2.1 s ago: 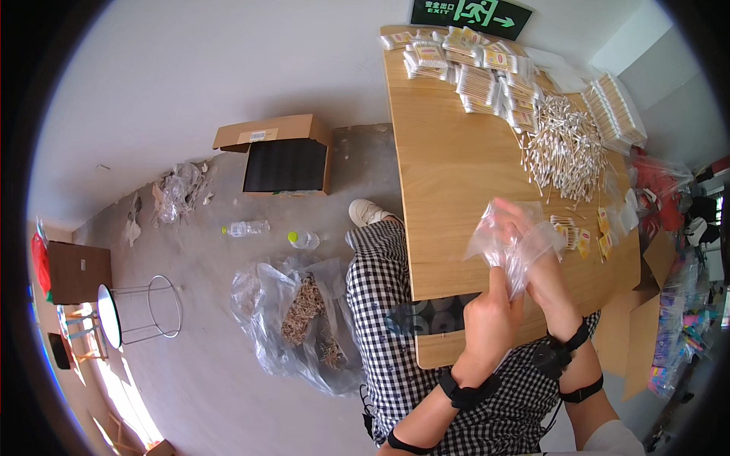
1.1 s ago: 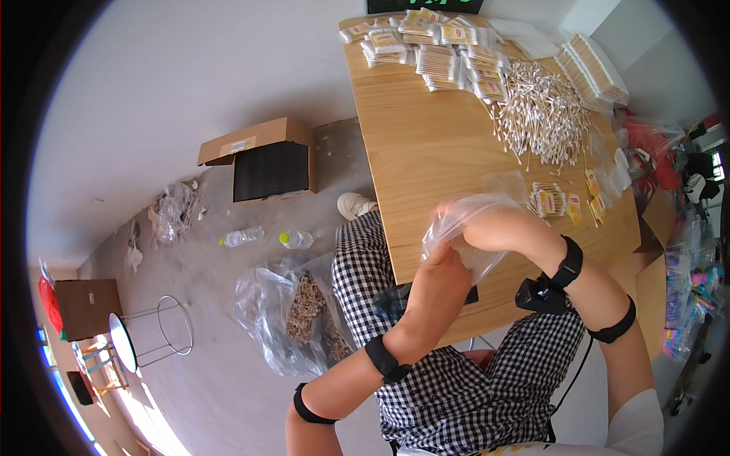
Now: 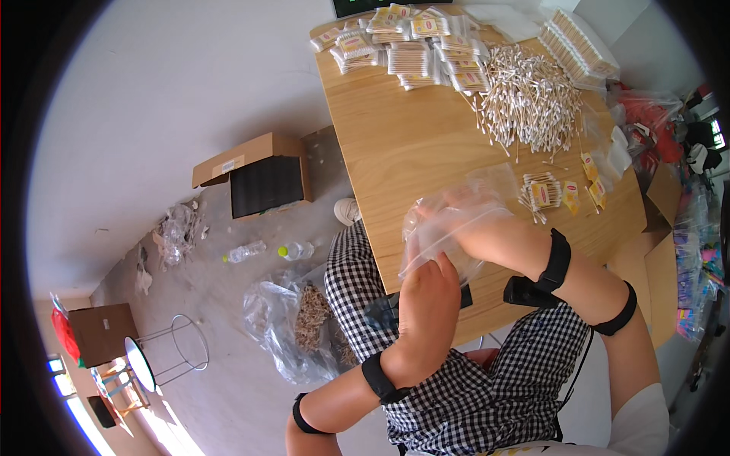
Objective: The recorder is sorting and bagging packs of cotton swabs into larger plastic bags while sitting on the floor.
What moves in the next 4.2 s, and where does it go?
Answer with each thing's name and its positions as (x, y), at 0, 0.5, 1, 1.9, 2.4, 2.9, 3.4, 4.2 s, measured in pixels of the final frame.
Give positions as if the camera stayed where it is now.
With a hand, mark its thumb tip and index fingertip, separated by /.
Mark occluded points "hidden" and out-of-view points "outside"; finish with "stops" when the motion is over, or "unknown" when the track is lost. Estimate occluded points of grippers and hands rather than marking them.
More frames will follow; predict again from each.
large clear zip bag: (453, 228) (447, 226) (452, 215) (449, 214) (454, 233) (449, 235) (449, 217) (443, 212)
left hand: (436, 283)/(430, 258) (417, 262)/(412, 247) (416, 257)/(412, 249) (412, 260)/(406, 252) (419, 277)/(427, 241) (424, 289)/(423, 263) (425, 264)/(429, 238) (453, 275)/(454, 255)
right hand: (450, 231)/(422, 210) (447, 234)/(417, 217) (449, 225)/(424, 212) (471, 214)/(456, 205) (455, 247)/(423, 235) (452, 241)/(418, 232) (467, 258)/(456, 248) (472, 241)/(473, 238)

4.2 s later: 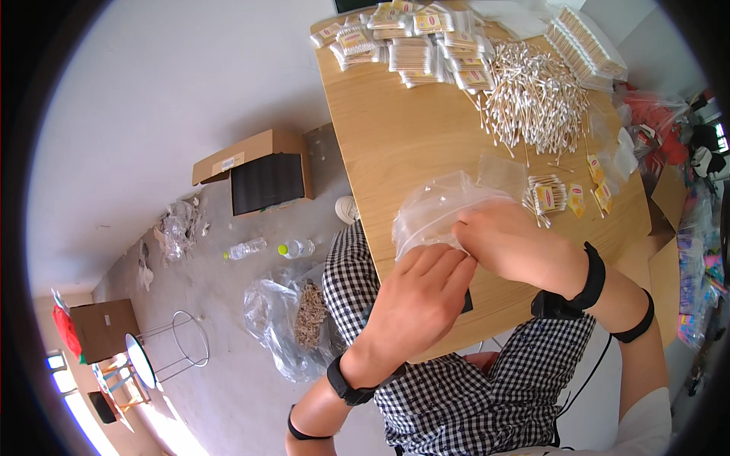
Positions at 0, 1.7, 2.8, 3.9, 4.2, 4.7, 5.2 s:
large clear zip bag: (445, 213) (444, 211) (435, 212) (440, 206) (440, 198) (441, 196) (444, 193)
stack of cotton swab packs: (411, 55) (456, 230) (417, 222) (424, 202) (420, 193) (409, 190) (409, 186)
left hand: (453, 280)/(455, 259) (413, 229)/(394, 228) (465, 248)/(446, 246) (464, 244)/(448, 239) (467, 249)/(451, 236) (436, 223)/(447, 226) (445, 230)/(456, 223)
right hand: (474, 243)/(475, 241) (481, 248)/(466, 220) (443, 230)/(408, 189) (443, 219)/(426, 179) (440, 213)/(422, 174) (430, 216)/(419, 177) (426, 200)/(419, 172)

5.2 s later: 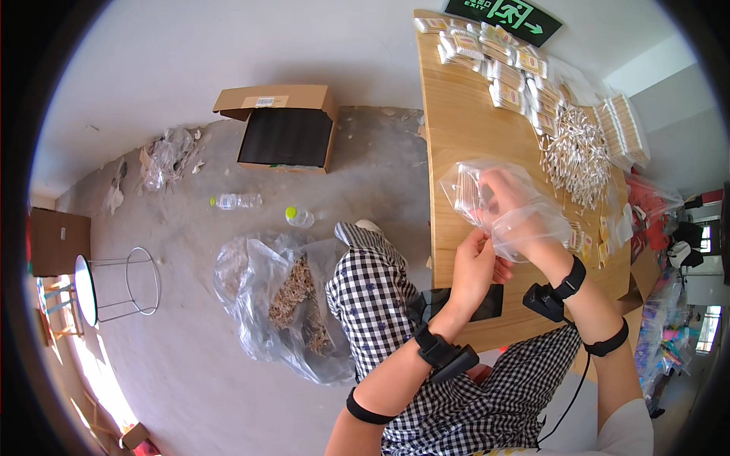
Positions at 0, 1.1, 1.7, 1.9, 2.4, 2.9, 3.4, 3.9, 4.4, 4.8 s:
large clear zip bag: (502, 209) (513, 217) (516, 217) (515, 217) (512, 209) (498, 207) (510, 205) (521, 219) (487, 227) (480, 232)
stack of cotton swab packs: (544, 95) (555, 92) (562, 102) (587, 150) (529, 231) (499, 200) (502, 191) (516, 219) (487, 217) (467, 216)
left hand: (493, 241)/(502, 238) (501, 235)/(483, 208) (504, 234)/(479, 203) (501, 227)/(474, 200) (502, 222)/(486, 208) (507, 222)/(494, 211) (513, 226)/(500, 212) (522, 255)/(541, 234) (464, 236)/(471, 222) (463, 246)/(455, 218)
right hand: (483, 210)/(487, 183) (549, 104)/(561, 86) (563, 114)/(566, 106) (592, 167)/(589, 154) (542, 258)/(544, 241) (506, 226)/(504, 220) (515, 212)/(509, 183) (537, 238)/(552, 215) (516, 279)/(536, 255) (495, 302)/(517, 269)

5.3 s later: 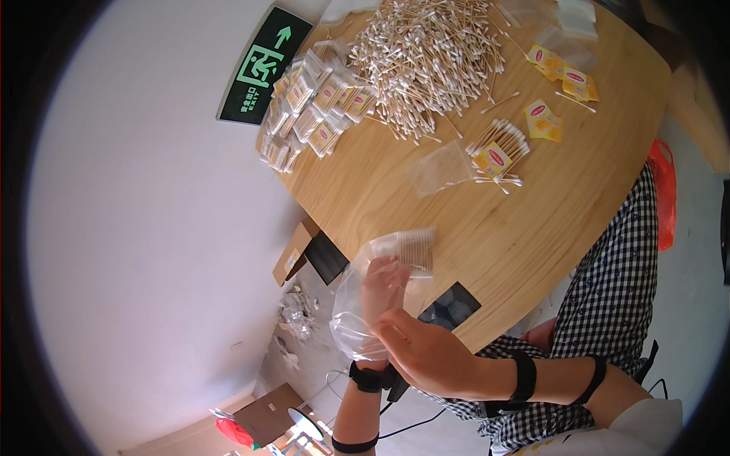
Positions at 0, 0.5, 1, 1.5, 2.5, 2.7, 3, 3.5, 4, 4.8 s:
large clear zip bag: (379, 292) (388, 294) (402, 300) (428, 316) (505, 254) (497, 256) (505, 249) (497, 253) (496, 261) (492, 268)
stack of cotton swab packs: (408, 252) (473, 237) stops
stack of cotton swab packs: (384, 264) (393, 253) (401, 256) (405, 302) (474, 251) (471, 252) (476, 238) (459, 254) (455, 261) (455, 260)
left hand: (407, 268)/(401, 258) (433, 275)/(406, 246) (447, 277)/(440, 252) (442, 365)/(423, 341) (502, 306)/(485, 287) (508, 309)/(491, 283) (486, 310)/(491, 288) (491, 276)/(499, 261) (489, 288)/(496, 279) (477, 305)/(469, 286)
right hand: (393, 352)/(377, 329) (410, 347)/(390, 326) (432, 341)/(408, 326) (484, 279)/(465, 266) (491, 268)/(480, 249) (492, 274)/(475, 248) (495, 247)/(473, 227) (482, 263)/(452, 242) (471, 276)/(452, 260) (462, 279)/(463, 259)

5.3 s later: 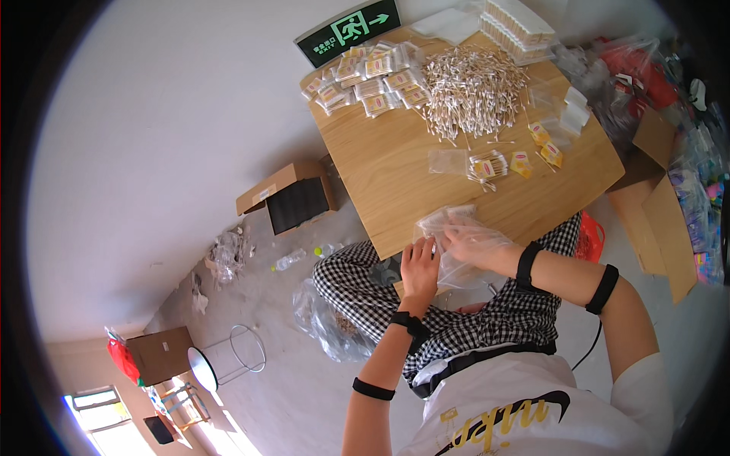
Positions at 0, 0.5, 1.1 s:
right hand: (449, 249)/(448, 236) (457, 254)/(449, 240) (485, 273)/(482, 268)

